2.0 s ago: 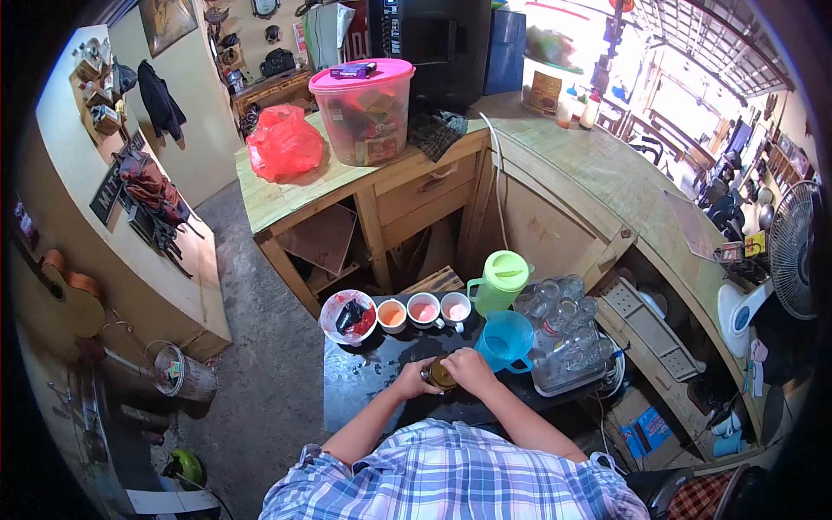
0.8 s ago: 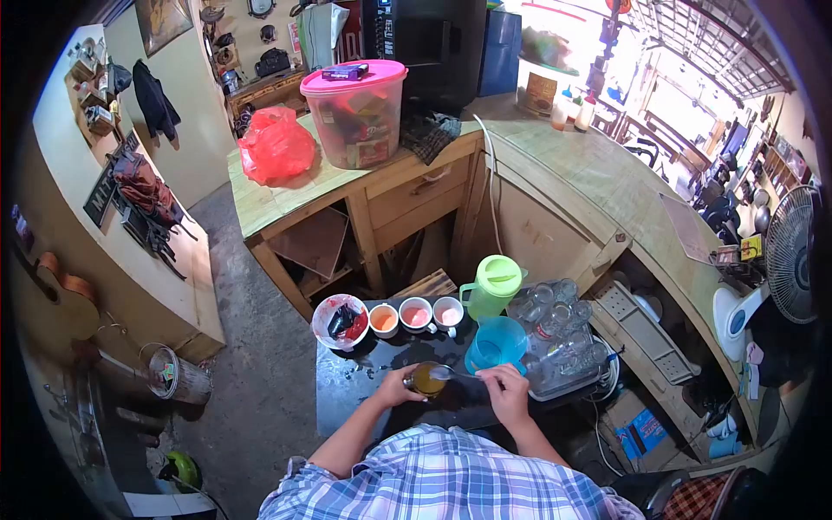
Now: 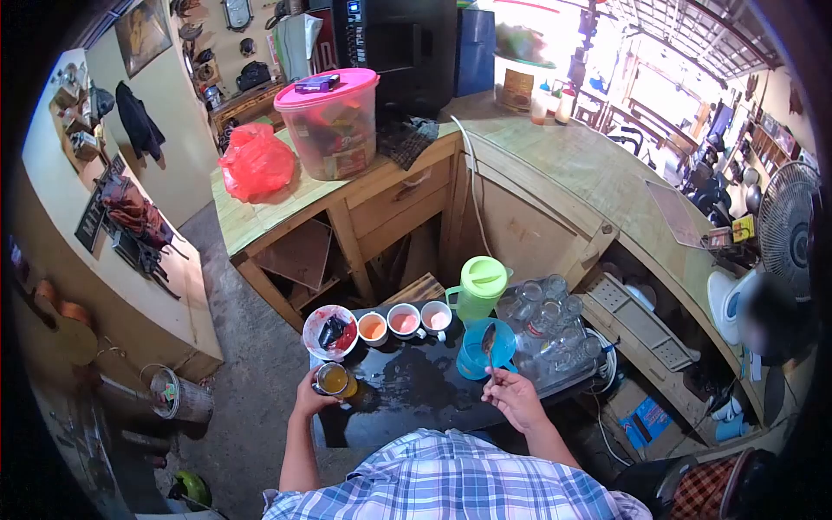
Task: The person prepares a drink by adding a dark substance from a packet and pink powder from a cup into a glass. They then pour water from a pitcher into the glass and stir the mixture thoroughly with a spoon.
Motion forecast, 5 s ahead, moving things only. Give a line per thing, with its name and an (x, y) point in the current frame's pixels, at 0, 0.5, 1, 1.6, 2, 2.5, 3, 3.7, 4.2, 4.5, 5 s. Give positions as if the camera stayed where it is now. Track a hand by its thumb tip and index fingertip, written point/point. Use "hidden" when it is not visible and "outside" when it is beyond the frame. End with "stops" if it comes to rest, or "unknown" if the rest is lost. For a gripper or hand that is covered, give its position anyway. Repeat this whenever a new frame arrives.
metal spoon: (490, 355) (616, 328) (618, 328) (623, 338) (640, 346) (484, 375) (507, 356) (490, 354) (492, 357) (499, 352) (490, 352)
empty clear glass mug: (578, 354) (578, 354) (578, 354) (578, 354) (607, 338) (441, 376) (417, 378) stops
left hand: (342, 403)/(328, 372) (346, 449)/(333, 432) (361, 439)/(347, 419) (371, 428)/(356, 410) (407, 401)/(399, 373) (428, 371)/(418, 339) (428, 395)/(425, 353) (356, 333)/(345, 324) (345, 345)/(336, 340) (334, 332)/(331, 327) (339, 331)/(328, 323)
right hand: (492, 387)/(487, 375) (592, 348)/(598, 348) (585, 334)/(607, 341) (591, 349)/(610, 349) (618, 342)/(631, 339) (463, 392)/(489, 372) (495, 376)/(505, 383) (504, 372)/(488, 386) (504, 374)/(489, 386) (506, 371)/(491, 378) (500, 371)/(484, 378)

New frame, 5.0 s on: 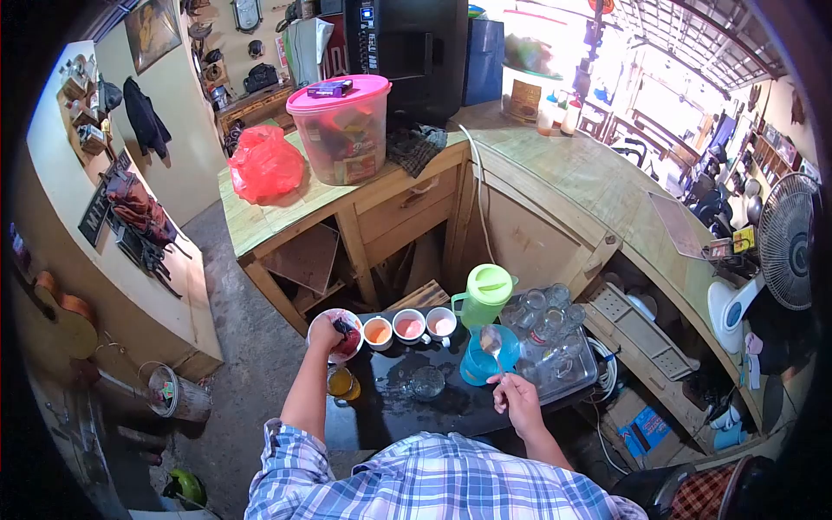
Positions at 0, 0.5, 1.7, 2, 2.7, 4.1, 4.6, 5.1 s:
metal spoon: (497, 357) hidden (482, 367) (484, 365) (484, 347) (492, 337) (460, 373) (458, 373)
plastic packet of dark substance: (342, 329) (341, 327) (369, 331) (398, 345) (414, 356) (406, 367) (406, 345) (406, 346)
left hand: (344, 335)/(333, 327) (343, 340)/(329, 325) (375, 338)/(363, 319) (408, 354)/(385, 339) (426, 363)/(405, 352) (407, 352)/(412, 346) (426, 357)/(395, 335) (426, 354)/(395, 340)

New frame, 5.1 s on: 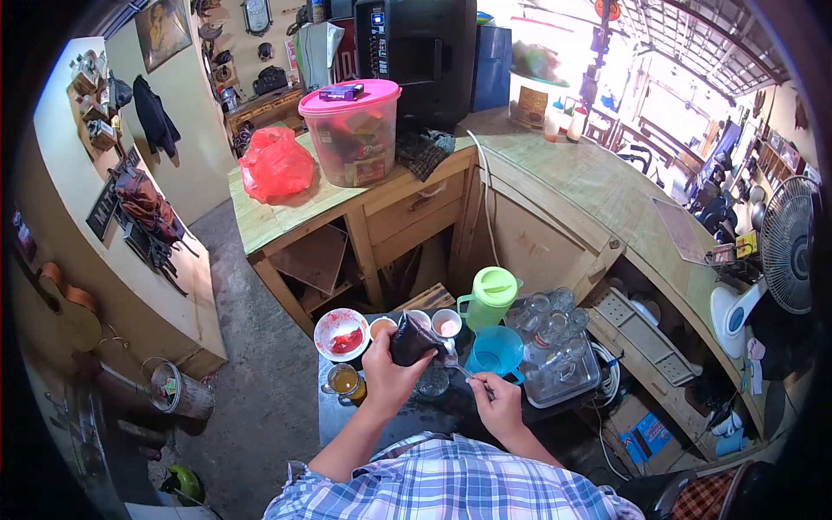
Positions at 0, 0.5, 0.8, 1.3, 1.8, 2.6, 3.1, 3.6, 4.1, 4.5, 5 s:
metal spoon: (463, 370) (463, 371) (462, 370) (464, 368) (461, 369) (476, 367) (474, 380) (476, 368) (483, 362) (487, 363) (480, 369)
empty clear glass mug: (433, 381) (433, 381) (433, 381) (433, 381) (433, 381) (433, 381) (429, 377) (447, 362) (453, 359) stops
plastic packet of dark substance: (413, 341) (415, 339) (411, 334) (413, 337) (411, 335) (346, 335) stops
left hand: (432, 350)/(402, 336) (431, 349)/(402, 332) (427, 343)/(398, 327) (428, 345)/(399, 329) (425, 344)/(397, 328) (347, 329)/(339, 313) (421, 406)/(410, 391) (434, 392)/(417, 390) (438, 385)/(430, 384) unknown
right hand: (473, 381)/(474, 381) (473, 381)/(474, 381) (473, 381)/(472, 381) (476, 380)/(471, 381) (474, 381)/(469, 383) (487, 388)/(477, 387) (488, 386)/(483, 379) (505, 357)/(496, 357) (521, 349)/(511, 352) (520, 351)/(509, 355) (495, 360)/(496, 357)

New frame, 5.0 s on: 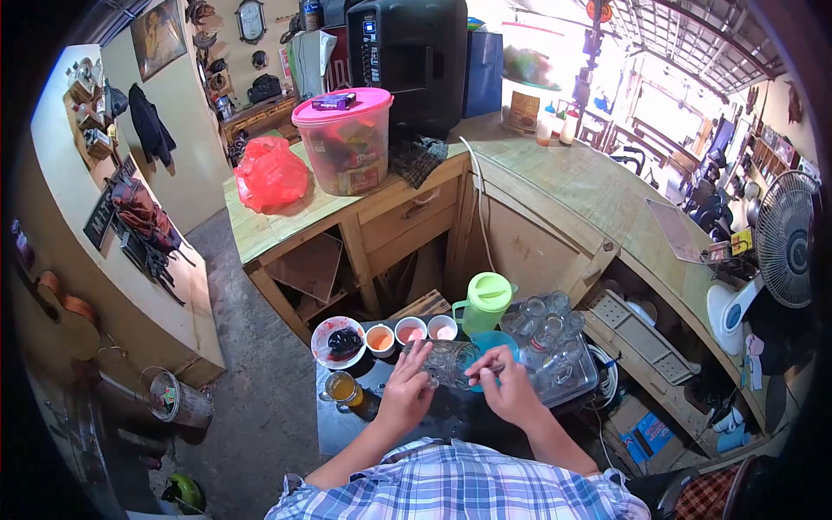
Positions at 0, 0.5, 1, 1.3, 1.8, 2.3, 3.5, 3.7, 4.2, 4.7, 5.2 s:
metal spoon: (474, 374) (463, 372) (470, 372) (470, 381) (478, 378) (484, 375) (503, 388) (483, 389) (486, 389) (487, 384) (501, 385)
empty clear glass mug: (449, 364) (453, 367) (458, 382) (463, 395) (465, 389) (460, 375) (457, 373) (457, 376) (455, 380) stops
left hand: (432, 387)/(424, 387) (441, 395)/(420, 396) (445, 405)/(447, 374) (440, 412)/(437, 396) (437, 410)/(444, 388) (438, 406)/(408, 402) (443, 398)/(421, 401) (444, 401)/(423, 402) (445, 407)/(425, 403) stops
right hand: (489, 365)/(490, 362) (474, 375)/(473, 369) (489, 376)/(482, 367) (485, 389)/(475, 382) (488, 377)/(481, 375) (500, 372)/(503, 364) (556, 379)/(523, 385) (512, 385)/(500, 390) (509, 388)/(500, 388) (506, 389)/(505, 386) (525, 380)/(524, 377)

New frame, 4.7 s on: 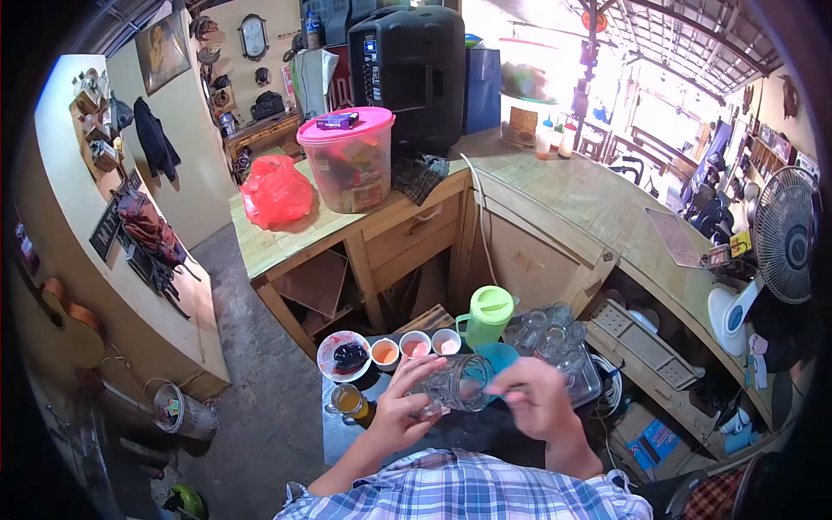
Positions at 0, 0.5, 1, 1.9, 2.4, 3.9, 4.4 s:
metal spoon: (487, 389) (502, 390) (502, 386) (504, 381) (477, 377) (508, 378) (509, 395)
left hand: (443, 414)/(427, 410) (447, 417)/(431, 414) (442, 414)/(427, 411) (447, 407)/(426, 413) (424, 403)/(420, 387) (444, 415)/(415, 418) (439, 402)/(424, 408)
right hand: (506, 393)/(505, 391) (524, 385)/(523, 382) (518, 391)/(520, 380) (518, 391)/(523, 382) (493, 369)/(493, 362) (531, 371)/(528, 360) (542, 391)/(525, 394)

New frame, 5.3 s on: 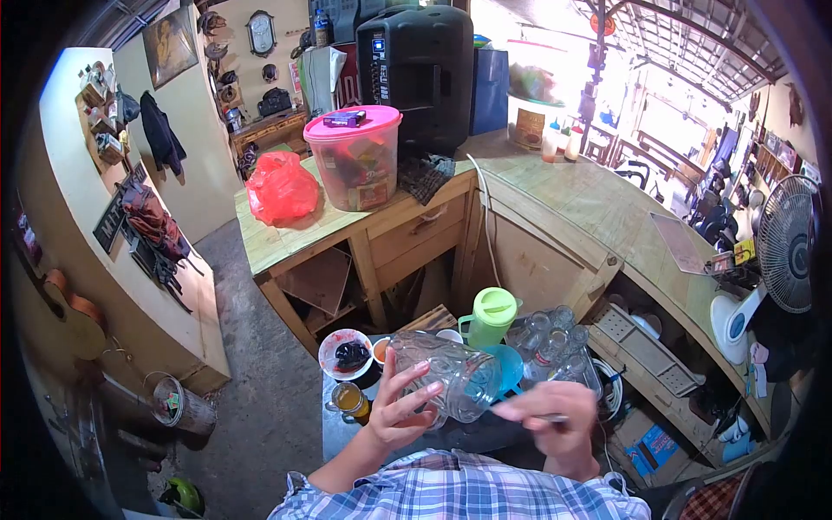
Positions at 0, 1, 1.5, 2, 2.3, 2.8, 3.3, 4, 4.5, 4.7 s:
metal spoon: (507, 411) (496, 385) (479, 343) (477, 326) (477, 355) (524, 395) (509, 430) (494, 417) (503, 388) (520, 371)
empty clear glass mug: (449, 376) (457, 377) (462, 384) (456, 397) (464, 403) (468, 399) (449, 382) (455, 376) (449, 371) (458, 373)
left hand: (431, 403)/(421, 418) (442, 403)/(425, 412) (440, 408)/(430, 351) (414, 394)/(401, 382) (429, 418)/(417, 399) (444, 433)/(413, 426) (435, 414)/(419, 421) (438, 405)/(419, 415) (437, 399)/(419, 405) (443, 402)/(412, 403)
right hand: (533, 425)/(521, 415) (500, 400)/(503, 394) (498, 328)/(490, 323) (489, 295)/(487, 305) (487, 330)/(482, 331) (537, 401)/(553, 379) (566, 475)/(534, 440) (500, 456)/(484, 418) (495, 397)/(495, 382) (520, 389)/(518, 373)

